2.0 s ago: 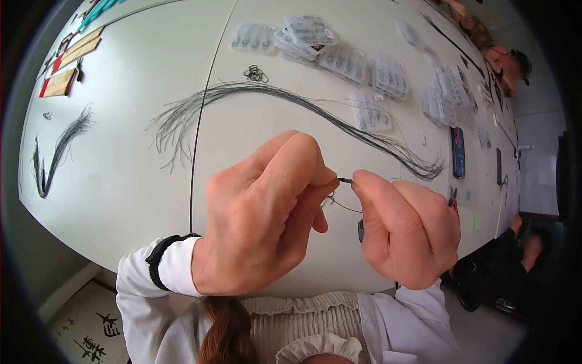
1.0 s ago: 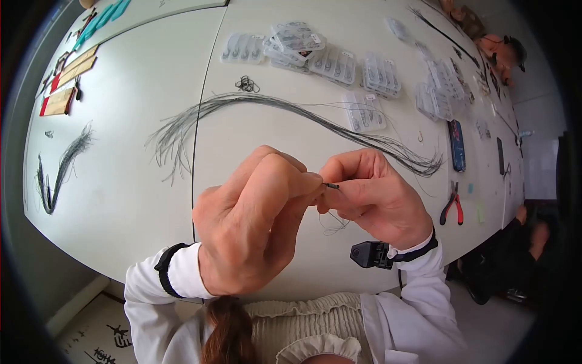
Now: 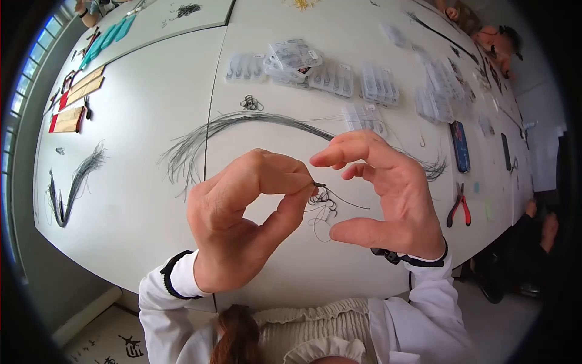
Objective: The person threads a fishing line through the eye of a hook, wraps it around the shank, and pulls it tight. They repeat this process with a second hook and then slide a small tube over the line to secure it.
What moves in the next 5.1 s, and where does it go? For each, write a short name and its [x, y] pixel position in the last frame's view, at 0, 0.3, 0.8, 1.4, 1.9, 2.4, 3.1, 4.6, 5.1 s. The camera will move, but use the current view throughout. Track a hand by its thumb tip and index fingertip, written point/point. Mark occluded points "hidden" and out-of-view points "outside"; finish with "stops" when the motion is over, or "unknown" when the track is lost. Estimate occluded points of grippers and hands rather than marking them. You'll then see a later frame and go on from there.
dark metal fishing hook: [316, 184] [323, 190] [332, 193] [328, 197] [322, 192] [329, 201] [326, 200] [331, 209] [332, 210]
single strand of gray fishing line: [323, 218] [330, 223] [333, 224] [334, 223] [332, 219] [333, 219] [331, 216] [336, 218] [339, 221]
left hand: [294, 190]/[294, 188] [295, 193]/[303, 196] [303, 197]/[314, 190] [317, 206]/[311, 197] [304, 201]/[304, 196] [312, 204]/[308, 203] [304, 203]/[303, 207] [313, 211]/[307, 213] [313, 212]/[309, 212]
right hand: [338, 232]/[325, 168] [342, 209]/[333, 189] [345, 203]/[351, 193] [347, 196]/[352, 191] [343, 210]/[346, 191] [346, 207]/[350, 197] [344, 210]/[346, 199] [341, 205]/[342, 203] [342, 208]/[340, 209]

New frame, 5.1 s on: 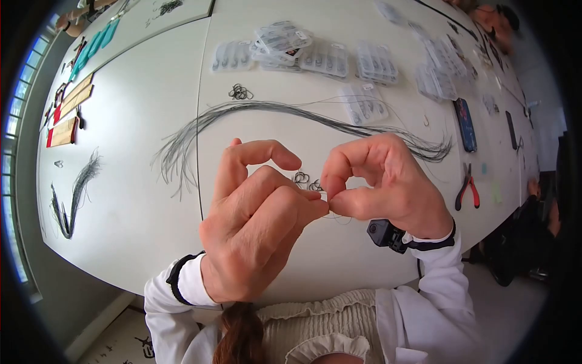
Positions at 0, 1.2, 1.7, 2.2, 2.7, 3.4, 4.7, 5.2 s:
dark metal fishing hook: [327, 206] [312, 197] [294, 176] [294, 180] [296, 179] [311, 191] [313, 196] [315, 197]
single strand of gray fishing line: [336, 217] [327, 221] [307, 207] [294, 221] [291, 218] [313, 215] [332, 208] [319, 213]
left hand: [307, 207]/[302, 209] [311, 213]/[299, 203] [281, 188]/[279, 187] [291, 197]/[284, 194] [292, 189]/[281, 187] [294, 203]/[286, 201] [320, 219]/[300, 203] [299, 205]/[284, 196]
right hand: [339, 203]/[337, 203] [338, 194]/[341, 191] [329, 187]/[337, 162] [302, 214]/[309, 209] [309, 227]/[305, 202] [336, 192]/[332, 187] [342, 194]/[343, 190] [333, 201]/[337, 195]

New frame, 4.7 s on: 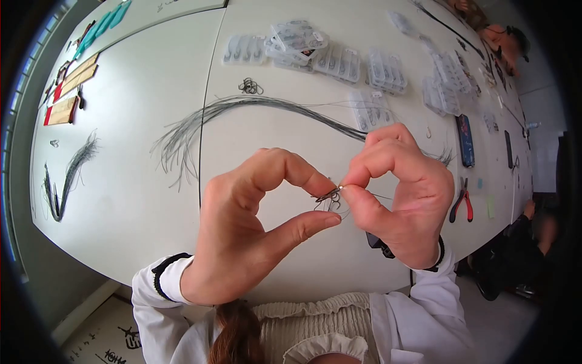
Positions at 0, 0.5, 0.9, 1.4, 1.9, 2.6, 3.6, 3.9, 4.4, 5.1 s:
dark metal fishing hook: [327, 196] [329, 198] [327, 196] [297, 150] [278, 128] [220, 102] [297, 167] [318, 196] [322, 217] [332, 252]
single strand of gray fishing line: [345, 209] [332, 213] [333, 220] [307, 175] [290, 176] [243, 256] [257, 236] [323, 195] [397, 167] [434, 203]
left hand: [332, 220]/[315, 202] [310, 204]/[300, 193] [319, 217]/[305, 199] [296, 163]/[280, 166] [278, 134]/[271, 142] [214, 82]/[219, 93] [277, 171]/[274, 176] [300, 200]/[299, 200] [318, 227]/[302, 221] [331, 262]/[321, 261]
right hand: [355, 197]/[358, 192] [345, 202]/[352, 197] [348, 194]/[353, 193] [341, 171]/[350, 140] [313, 220]/[317, 208] outside [335, 210]/[344, 150] [340, 185]/[345, 188] [473, 104]/[475, 110] [536, 127]/[539, 126]

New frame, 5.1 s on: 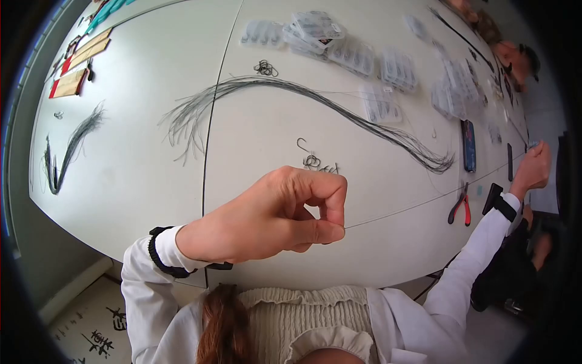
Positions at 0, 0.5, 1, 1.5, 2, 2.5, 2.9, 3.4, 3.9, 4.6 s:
dark metal fishing hook: [342, 229] [336, 242] [335, 204] [340, 206] [345, 198] [345, 188] [347, 184] [342, 187] [340, 191] [343, 193]
single strand of gray fishing line: [436, 198] [431, 224] [356, 204] [353, 203] [353, 196] [358, 187] [360, 181] [353, 186] [350, 190] [356, 193]
left hand: [339, 240]/[330, 237] [326, 253]/[322, 254] [319, 206]/[316, 201] [331, 222]/[327, 200] [329, 210]/[326, 201] [328, 180]/[325, 196] [327, 180]/[329, 193] [330, 183]/[321, 196] [331, 184]/[323, 196] [327, 193]/[322, 196]
right hand: [538, 140]/[541, 139] [537, 155]/[541, 152] [342, 216]/[333, 189] [354, 197]/[354, 198] [357, 189]/[356, 193] [361, 180]/[362, 185] [361, 175]/[364, 181] [356, 186]/[356, 184] [350, 193]/[351, 186] [354, 197]/[357, 185]

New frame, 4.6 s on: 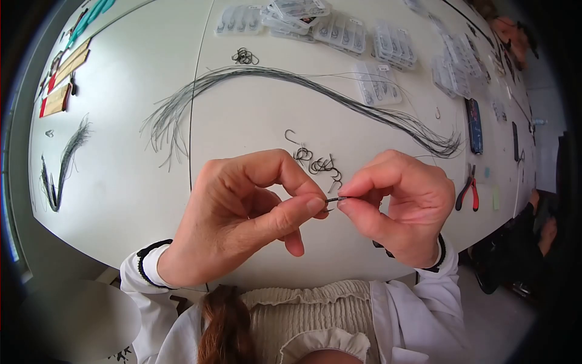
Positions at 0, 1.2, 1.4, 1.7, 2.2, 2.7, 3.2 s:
dark metal fishing hook: [332, 200] [331, 199] [325, 204] [328, 206] [324, 196] [325, 202] [320, 196]
single strand of gray fishing line: [348, 197] [347, 198] [345, 200] [415, 155] [418, 155] [418, 154] [423, 155]
left hand: [311, 202]/[306, 205] [306, 212]/[300, 203] [314, 217]/[312, 204] [313, 213]/[311, 207] [315, 218]/[309, 176] [312, 210]/[309, 202] [303, 201]/[296, 197]
right hand: [347, 202]/[349, 189] [343, 201]/[349, 194] [342, 203]/[348, 196] [337, 206]/[344, 201] [340, 199]/[345, 192] [337, 208]/[342, 202] [342, 203]/[340, 199]

